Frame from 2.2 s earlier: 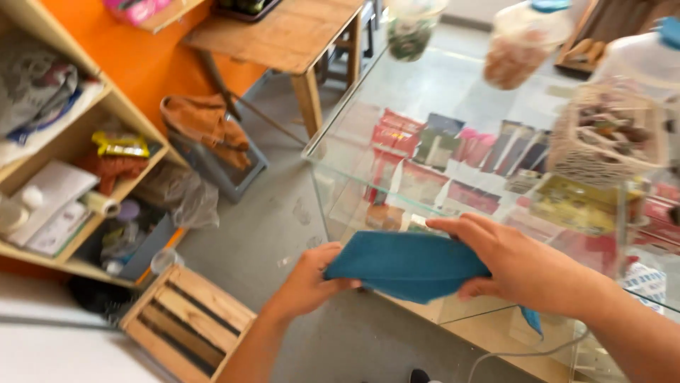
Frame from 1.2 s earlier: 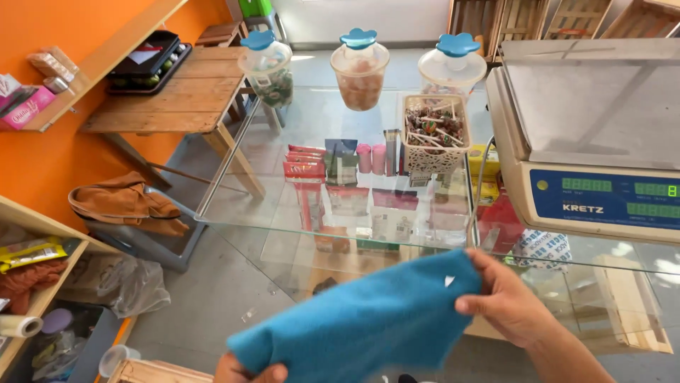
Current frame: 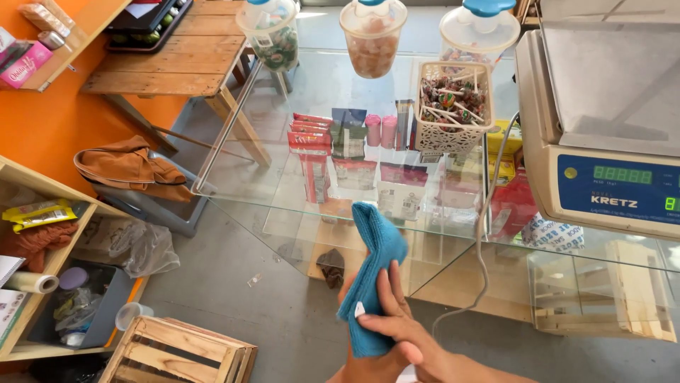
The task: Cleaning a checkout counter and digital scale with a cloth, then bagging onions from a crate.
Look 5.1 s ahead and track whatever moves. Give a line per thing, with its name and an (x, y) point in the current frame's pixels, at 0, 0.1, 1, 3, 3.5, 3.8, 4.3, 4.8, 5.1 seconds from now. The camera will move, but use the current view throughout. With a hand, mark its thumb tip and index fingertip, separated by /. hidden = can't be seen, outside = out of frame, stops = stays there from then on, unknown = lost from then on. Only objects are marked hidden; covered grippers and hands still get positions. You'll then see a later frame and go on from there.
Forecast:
blue cleaning cloth: (372, 277) (390, 265) (362, 139) (333, 113) (142, 145) (265, 120) (388, 169) (407, 203) (410, 108)
white basket of lollipops: (454, 106) (454, 106) (454, 106) hidden hidden hidden (123, 103) (295, 72) (305, 67)
left hand: (397, 333)/(364, 278) (389, 311)/(376, 257) (242, 268)/(247, 256) unknown
right hand: (407, 345)/(361, 319) (452, 371)/(412, 289) (319, 142)/(345, 117) (309, 124)/(317, 98) (139, 150)/(119, 132) (245, 130)/(248, 107) (381, 172)/(381, 134) (396, 193)/(393, 166) (380, 101)/(387, 59)

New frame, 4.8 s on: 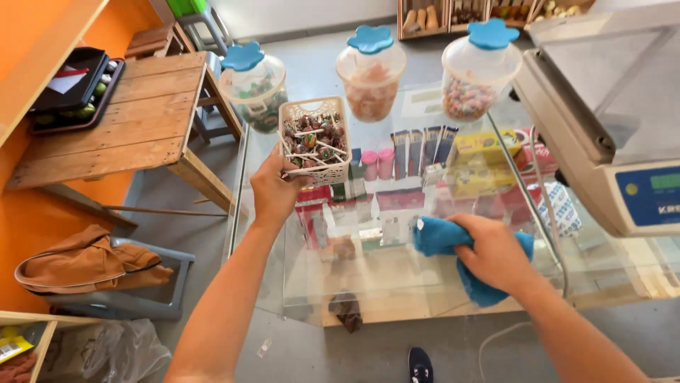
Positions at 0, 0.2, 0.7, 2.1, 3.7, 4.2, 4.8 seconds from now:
blue cleaning cloth: (473, 253) (462, 160) (378, 69) hidden outside (656, 173) (569, 46)
white basket of lollipops: (314, 140) (317, 131) (321, 131) (334, 107) stops
clear jar of orange candies with blue flower lid: (371, 78) (371, 78) (376, 91) (404, 80) stops
left hand: (312, 177)/(294, 165) (315, 164)/(298, 155) (316, 166)/(297, 164) (326, 142)/(308, 111) unknown
right hand: (455, 244)/(444, 217) (428, 158)/(421, 113) (344, 75)/(346, 34) unknown

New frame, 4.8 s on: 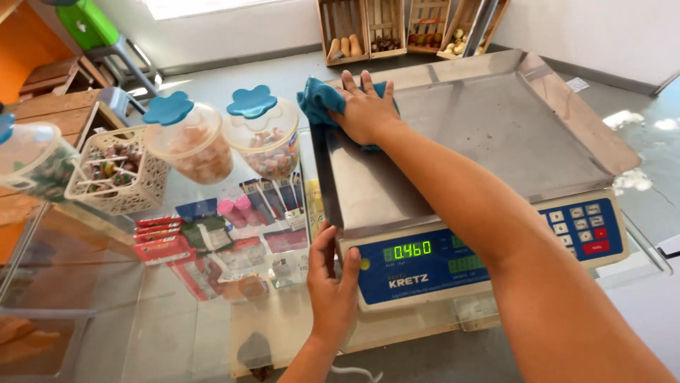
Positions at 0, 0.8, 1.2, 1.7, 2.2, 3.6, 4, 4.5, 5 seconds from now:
blue cleaning cloth: (340, 109) (392, 171) (565, 164) (538, 234) (378, 240) (621, 222) (445, 259) (628, 252) (572, 337)
left hand: (354, 250)/(336, 228) (358, 263)/(348, 245) (355, 265)/(342, 247) (350, 265)/(337, 244) (349, 266)/(324, 236) (341, 263)/(337, 245) (338, 255)/(330, 237) (212, 328)/(218, 304) (225, 354)/(230, 337)
right hand: (327, 108)/(334, 83) (382, 202)/(388, 141) (523, 189)/(541, 172) (545, 270)/(533, 223) (373, 253)/(343, 212) (621, 217)/(629, 184) (428, 285)/(432, 236) (635, 281)/(644, 260) outside/(665, 339)

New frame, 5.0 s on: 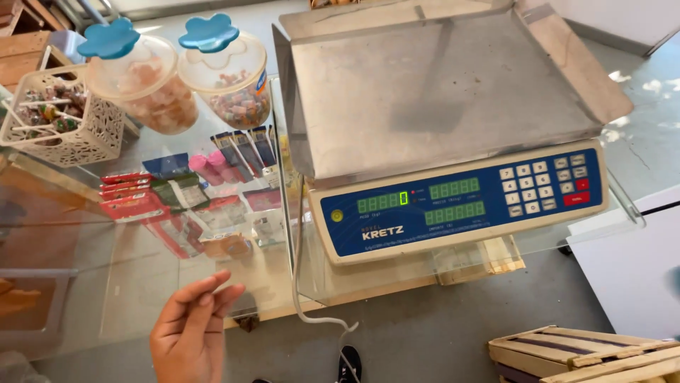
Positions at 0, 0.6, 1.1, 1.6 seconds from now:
blue cleaning cloth: (551, 281) (485, 368) (263, 364) (247, 273)
left hand: (207, 302)/(212, 286) outside/(308, 366) (241, 366)/(251, 345) (224, 271)/(236, 266)
right hand: (653, 303)/(634, 283) (498, 380)/(498, 350) outside/(335, 380) outside

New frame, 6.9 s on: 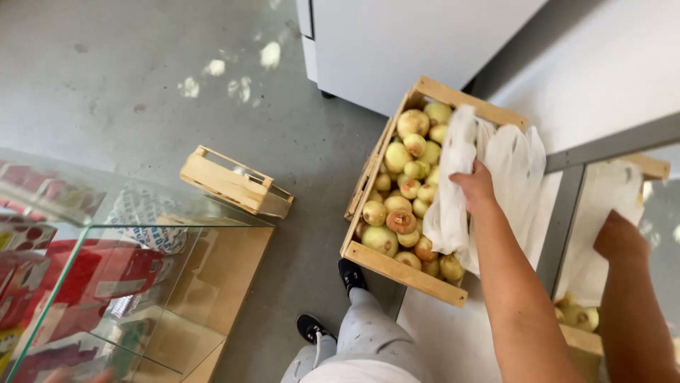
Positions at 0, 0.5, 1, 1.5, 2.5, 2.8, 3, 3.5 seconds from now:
white plastic bag: (453, 181) (398, 221) (375, 243) (372, 274) (369, 277) (359, 252) (368, 231) (365, 220)
left hand: (136, 362)/(115, 316) (404, 216)/(399, 197) (280, 231)/(287, 222) (288, 296)/(288, 287) (302, 345)/(328, 347) (309, 246)/(303, 221) (323, 241)/(324, 215) (324, 232)/(318, 202)
right hand: (449, 179)/(465, 161) (384, 300)/(395, 266) (486, 224)/(468, 241) (504, 225)/(498, 233) (400, 286)/(410, 274) (406, 277)/(398, 263) (484, 192)/(476, 185) (400, 157)/(401, 136)

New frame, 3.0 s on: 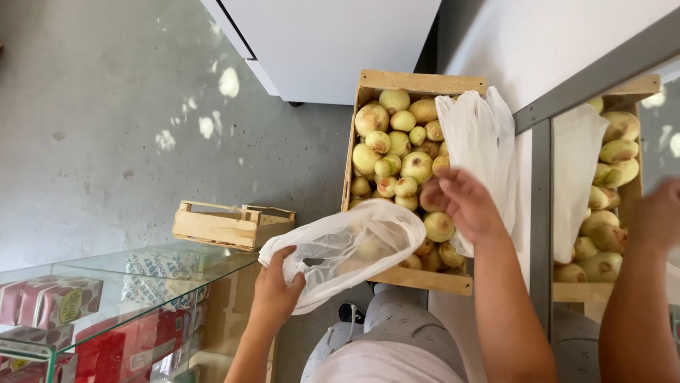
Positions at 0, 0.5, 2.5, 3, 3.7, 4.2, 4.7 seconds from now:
yellow onion: (377, 141) (373, 140) (300, 282) (301, 307) (467, 169) (414, 158) (382, 194)
white plastic bag: hidden hidden hidden hidden (463, 178) (370, 124) (278, 192)
left hand: (298, 276)/(294, 248) (293, 270)/(283, 238) unknown
right hand: (442, 182)/(434, 174) (367, 155)/(362, 134) (285, 296)/(284, 286) (285, 328)/(288, 309) (451, 155)/(473, 129) (393, 155)/(381, 137) (364, 174)/(358, 171)

